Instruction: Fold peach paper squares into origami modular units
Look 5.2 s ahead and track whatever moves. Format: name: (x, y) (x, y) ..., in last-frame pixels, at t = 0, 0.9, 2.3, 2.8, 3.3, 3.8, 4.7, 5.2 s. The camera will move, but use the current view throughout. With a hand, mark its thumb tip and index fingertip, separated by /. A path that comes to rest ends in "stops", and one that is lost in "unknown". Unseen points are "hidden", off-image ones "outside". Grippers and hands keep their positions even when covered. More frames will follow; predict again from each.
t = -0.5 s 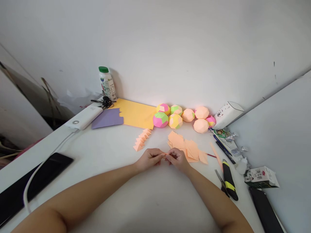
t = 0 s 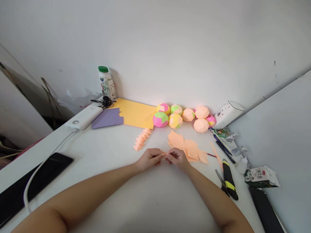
left hand: (165, 154)/(166, 161) (164, 154)/(162, 158) (165, 154)/(157, 158) (163, 149)/(162, 158) (162, 148)/(160, 157) (163, 150)/(160, 159) (163, 151)/(160, 151) (163, 154)/(160, 154)

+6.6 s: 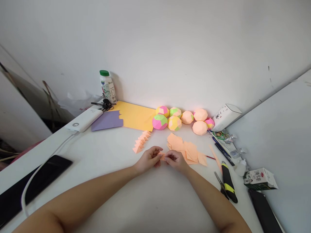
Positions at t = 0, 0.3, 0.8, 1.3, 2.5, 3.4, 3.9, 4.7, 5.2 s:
left hand: (163, 154)/(163, 151) (163, 152)/(160, 158) (163, 154)/(158, 159) (165, 154)/(160, 158) (164, 157)/(167, 159) (162, 157)/(163, 156) (165, 158)/(163, 161) stops
right hand: (165, 158)/(165, 158) (165, 160)/(163, 161) (164, 162)/(161, 162) (164, 163)/(158, 162) (164, 157)/(165, 160) (163, 158)/(163, 158) (165, 155)/(165, 158) (164, 157)/(163, 156) (165, 159)/(166, 161)

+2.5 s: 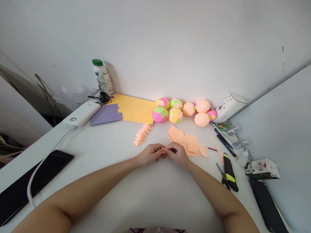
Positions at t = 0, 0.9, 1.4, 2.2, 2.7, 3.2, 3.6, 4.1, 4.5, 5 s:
left hand: (165, 150)/(169, 151) (164, 149)/(165, 149) (167, 151)/(165, 154) (166, 148)/(163, 154) (166, 148)/(163, 154) (165, 148)/(164, 154) (165, 147)/(162, 155) (165, 145)/(163, 154) (165, 145)/(167, 144) (164, 148)/(167, 144)

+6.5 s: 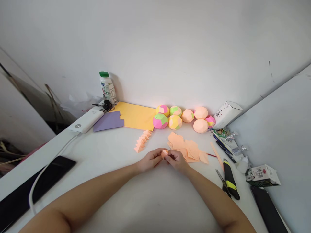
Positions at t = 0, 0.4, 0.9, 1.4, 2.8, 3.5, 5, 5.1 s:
left hand: (165, 155)/(168, 152) (165, 154)/(168, 152) (166, 155)/(170, 153) (166, 157)/(170, 152) (163, 159)/(161, 160) (163, 156)/(160, 159) (163, 158)/(161, 162) (165, 158)/(161, 161)
right hand: (165, 156)/(167, 160) (167, 155)/(167, 160) (165, 158)/(167, 160) (167, 159)/(167, 159) (166, 158)/(167, 158) (167, 156)/(166, 155) (172, 149)/(170, 155) (171, 149)/(169, 155)

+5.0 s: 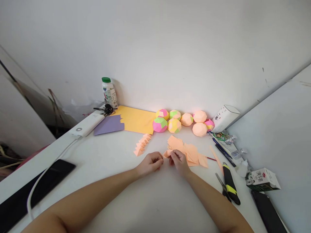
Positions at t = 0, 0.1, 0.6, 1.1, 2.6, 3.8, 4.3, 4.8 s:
left hand: (162, 162)/(161, 165) (164, 162)/(160, 165) (163, 155)/(161, 160) (163, 156)/(161, 162) (163, 161)/(161, 165) (163, 162)/(159, 165) (164, 161)/(160, 166) (163, 157)/(158, 164)
right hand: (171, 152)/(170, 158) (171, 153)/(168, 159) (166, 158)/(165, 163) (166, 163)/(164, 165) (165, 161)/(165, 160) (168, 162)/(168, 163) (168, 162)/(168, 162) (168, 161)/(167, 154)

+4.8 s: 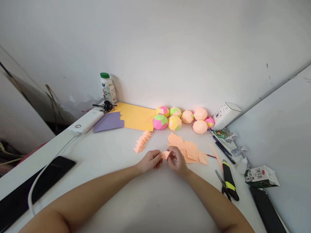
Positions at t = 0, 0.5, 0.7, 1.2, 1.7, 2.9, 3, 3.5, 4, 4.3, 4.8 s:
folded peach paper origami unit: (166, 155) (165, 153) (165, 154) (165, 154) (163, 153) (135, 155) (137, 154) stops
left hand: (163, 154)/(159, 161) (161, 150)/(162, 158) (162, 151)/(161, 158) (162, 150)/(160, 159) (161, 149)/(162, 156) (168, 183)/(174, 165) (168, 184)/(175, 166) (168, 183)/(175, 169) unknown
right hand: (168, 159)/(168, 151) (169, 153)/(167, 156) (169, 152)/(168, 157) (169, 153)/(167, 157) (167, 154)/(164, 156) (141, 155)/(140, 157) (140, 155)/(139, 156) (141, 153)/(140, 153) (157, 149)/(154, 149) (175, 150)/(174, 146) (177, 149)/(173, 147)

